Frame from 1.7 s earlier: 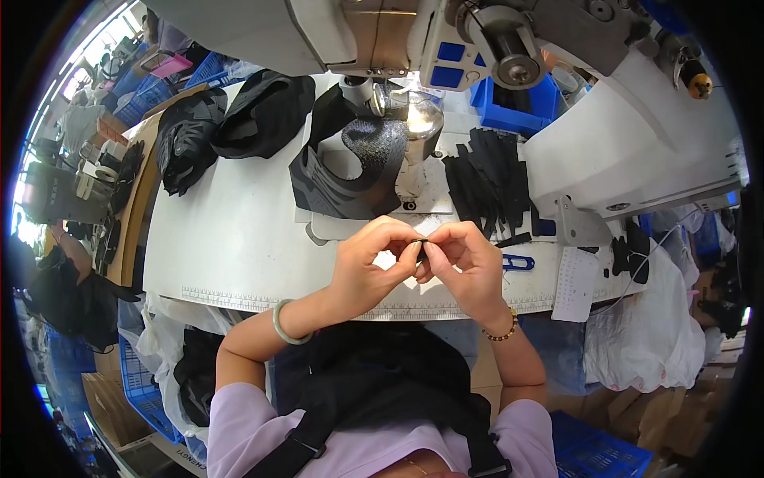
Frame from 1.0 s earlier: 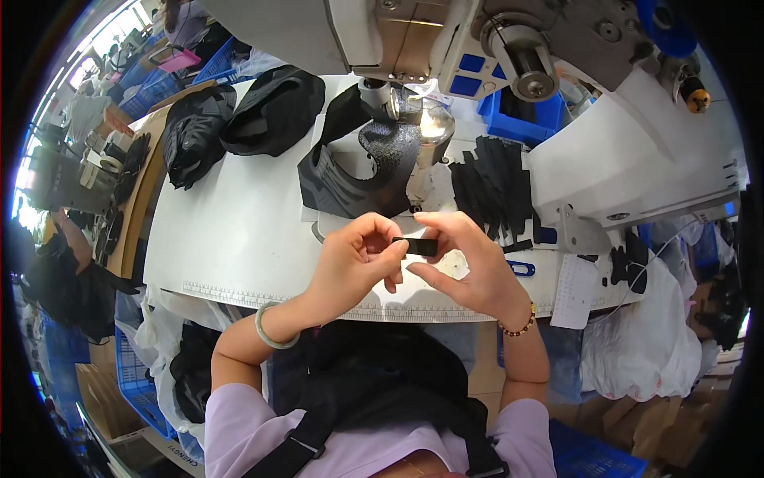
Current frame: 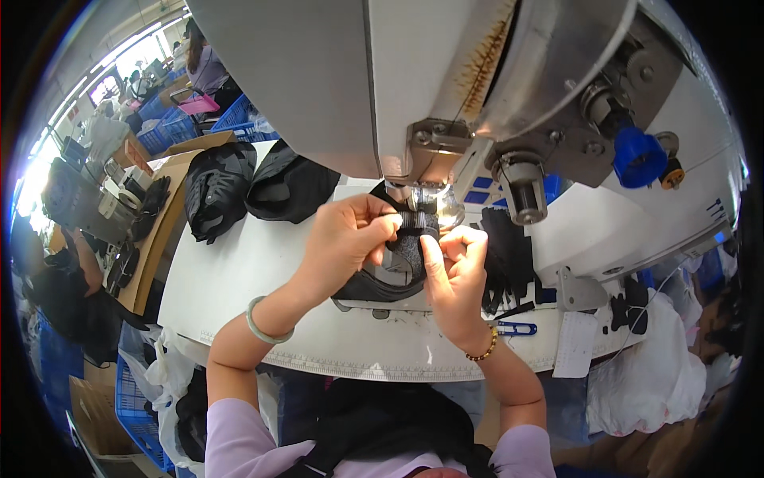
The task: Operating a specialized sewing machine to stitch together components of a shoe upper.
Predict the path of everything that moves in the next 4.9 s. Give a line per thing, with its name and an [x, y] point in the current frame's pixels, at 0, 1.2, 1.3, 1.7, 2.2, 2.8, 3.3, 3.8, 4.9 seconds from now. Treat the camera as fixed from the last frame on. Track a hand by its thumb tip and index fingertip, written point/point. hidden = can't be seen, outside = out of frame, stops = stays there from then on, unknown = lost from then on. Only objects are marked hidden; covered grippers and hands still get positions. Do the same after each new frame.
black shoe upper: [396, 265] [396, 254] [395, 254] [397, 251] [401, 243] [407, 249] [404, 246] [390, 251] [288, 307]
black webbing strip: [417, 232] [410, 219] [409, 218] [411, 215] [405, 212] hidden hidden hidden [300, 322]
left hand: [393, 216]/[393, 222] [397, 213]/[399, 217] [398, 213]/[402, 216] [394, 207]/[400, 213] [394, 202]/[403, 209] [394, 207]/[398, 214] [391, 194]/[397, 206] [382, 198]/[381, 205] [273, 304]/[269, 272]
right hand: [423, 246]/[441, 236] [418, 254]/[421, 225] [418, 254]/[421, 225] [416, 251]/[421, 221] [420, 250]/[434, 223] [423, 253]/[448, 254] [427, 243]/[457, 245] [438, 257]/[460, 254] [323, 330]/[303, 326]

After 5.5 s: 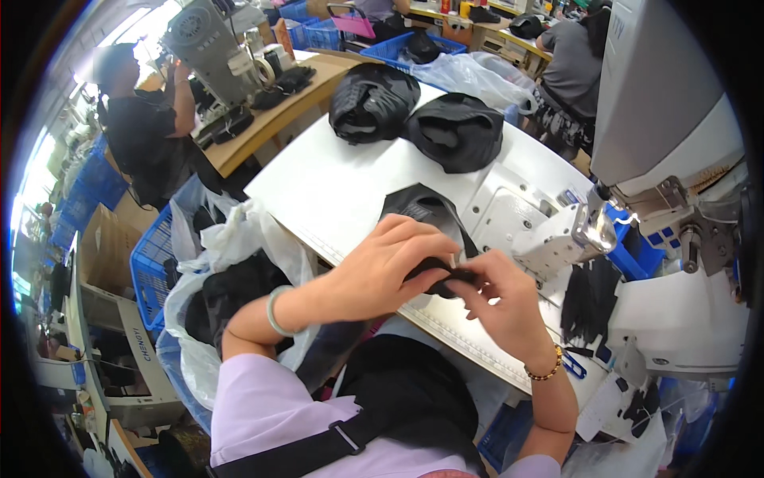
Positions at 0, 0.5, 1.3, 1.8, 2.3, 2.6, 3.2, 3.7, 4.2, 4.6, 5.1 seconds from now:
black shoe upper: [427, 239] [383, 198] [375, 106] stops
black shoe upper: [455, 130] [455, 130] [467, 126] [520, 206] [558, 239] stops
black webbing strip: hidden hidden hidden hidden hidden hidden hidden [590, 293] [536, 309] [535, 298] [531, 296]
left hand: [428, 267]/[434, 237] [361, 203]/[369, 175] [462, 152]/[448, 145] [494, 175]/[513, 194] [561, 192]/[558, 197] [573, 197]/[575, 191] [515, 254]/[520, 256] [509, 319]/[533, 313] [510, 294]/[538, 290] [523, 298]/[537, 285] [523, 294]/[534, 284]
right hand: [457, 290]/[466, 258] [427, 333]/[406, 319] [469, 297]/[463, 282] [505, 281]/[510, 242] [558, 258]/[563, 269] [562, 256]/[565, 263] [596, 280]/[602, 282] [585, 291]/[591, 293] [546, 310]/[547, 306] [539, 303]/[543, 299] [536, 302]/[541, 293]

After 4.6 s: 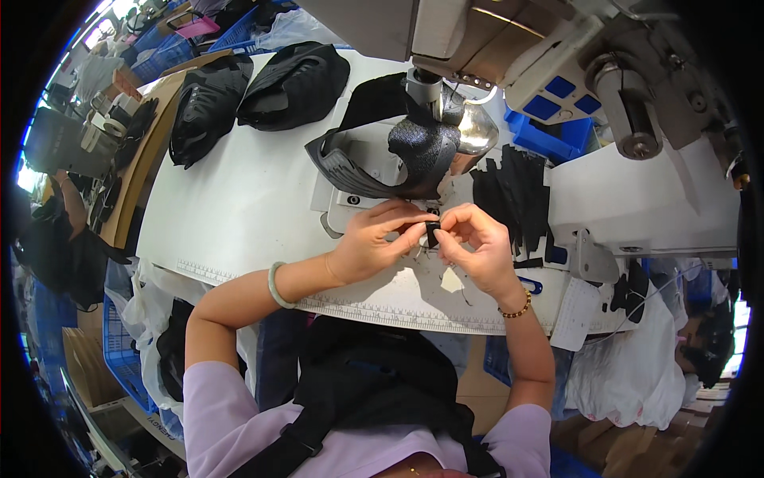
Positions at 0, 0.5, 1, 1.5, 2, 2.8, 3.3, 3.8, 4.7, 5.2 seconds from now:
black shoe upper: [408, 155] [408, 155] [408, 155] [408, 155] [408, 155] [409, 182] [413, 175] [405, 178] [402, 170] [405, 166]
black webbing strip: [432, 232] [426, 232] [423, 237] [416, 230] [424, 237] [432, 155] [424, 154] [430, 150] [428, 133] hidden
left hand: [419, 236]/[429, 216] [416, 232]/[424, 217] [416, 235]/[420, 223] [410, 227]/[407, 223] [412, 238]/[407, 237] [409, 143]/[406, 149] [408, 140]/[403, 148] [419, 139]/[396, 152] [416, 118]/[423, 126] [416, 111]/[419, 121]
right hand: [438, 236]/[443, 229] [434, 237]/[437, 224] [429, 236]/[434, 227] [419, 246]/[427, 225] [426, 250]/[429, 227] [443, 184]/[465, 189] [437, 191]/[441, 153] [435, 193]/[442, 153] [432, 178]/[440, 139] [434, 180]/[449, 153]

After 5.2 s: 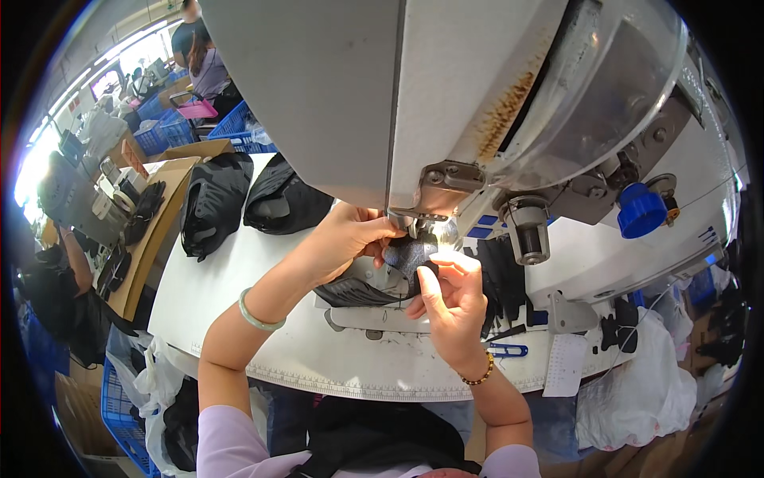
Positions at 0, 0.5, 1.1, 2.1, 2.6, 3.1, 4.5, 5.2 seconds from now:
black shoe upper: [394, 270] [395, 274] [393, 273] [300, 300] [320, 293] [309, 296] [216, 208] [216, 208]
black shoe upper: [284, 198] [284, 198] [284, 198] [284, 198] [284, 198] [284, 198] [303, 187] [342, 263]
black webbing strip: hidden hidden hidden [291, 297] [305, 339] [328, 310] hidden hidden
left hand: [399, 224]/[403, 231] [396, 222]/[398, 230] [390, 214]/[395, 229] [275, 314]/[283, 281] [282, 302]/[282, 270] [256, 310]/[242, 295] [288, 208]/[283, 214] [299, 232]/[331, 236]
right hand: [418, 279]/[429, 255] [425, 279]/[440, 276] [428, 274]/[447, 269] [311, 313]/[298, 271] [334, 342]/[312, 342] [319, 340]/[323, 321] [353, 334]/[342, 309] [372, 321]/[358, 313]

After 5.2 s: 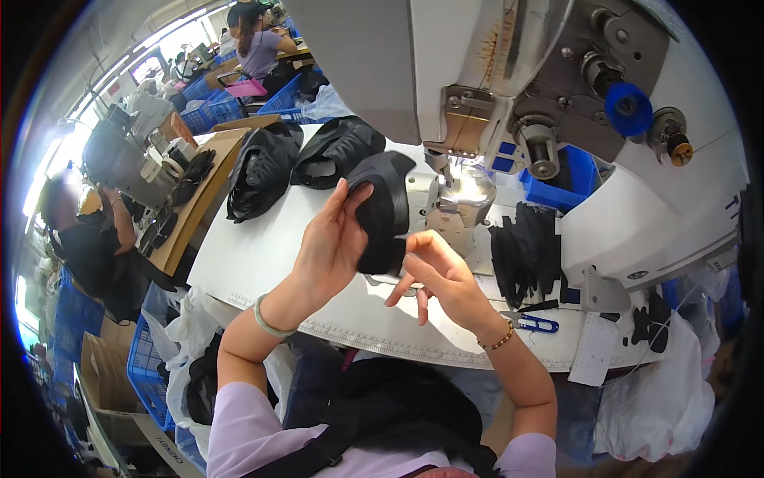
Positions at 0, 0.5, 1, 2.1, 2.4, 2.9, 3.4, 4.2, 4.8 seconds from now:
black shoe upper: [382, 213] [432, 219] [435, 207] stops
black webbing strip: hidden hidden hidden [514, 232] [484, 259] [478, 273] [460, 280] [477, 287] [468, 277]
left hand: [343, 181]/[373, 187] [426, 184]/[427, 197] [421, 166]/[421, 174] [471, 297]/[478, 281] [481, 256]/[483, 271] [472, 260]/[474, 274] [458, 271]/[456, 287] [469, 294]/[481, 276] [460, 282]/[468, 274]
right hand: [405, 265]/[393, 261] [442, 233]/[431, 237] [449, 227]/[434, 232] [519, 248]/[527, 248] [491, 278]/[501, 272] [485, 282]/[485, 276] [464, 303]/[473, 291] [486, 291]/[490, 282] [473, 278]/[479, 266]

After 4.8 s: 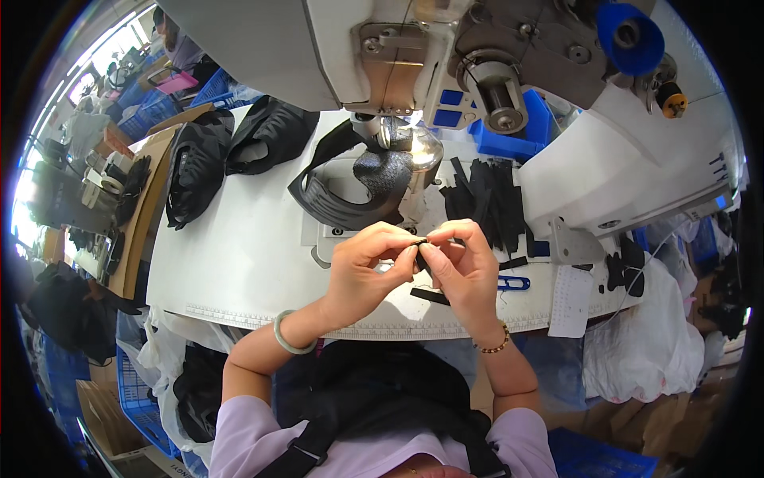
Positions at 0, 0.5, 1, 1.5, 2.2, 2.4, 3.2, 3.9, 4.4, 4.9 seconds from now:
black shoe upper: [370, 183] [370, 183] [370, 183] [376, 200] [370, 200] [371, 200] [364, 197] [366, 198] [373, 196] [375, 197]
black webbing strip: [421, 249] [404, 251] [384, 220] [389, 170] [384, 165] [384, 164] [387, 158] [384, 162] hidden hidden
left hand: [414, 255]/[421, 245] [390, 249]/[392, 254] [361, 218]/[359, 217] [366, 163]/[365, 168] [367, 156]/[364, 171] [368, 157]/[362, 171] [374, 150]/[381, 153] [371, 149]/[382, 151] [373, 138]/[381, 139] [367, 146]/[378, 148]
right hand: [428, 249]/[433, 234] [416, 260]/[414, 216] [404, 241]/[418, 211] [404, 196]/[423, 188] [401, 207]/[399, 169] [402, 209]/[396, 172] [395, 204]/[394, 168] [396, 202]/[402, 171] [404, 205]/[422, 194] [399, 212]/[417, 204]

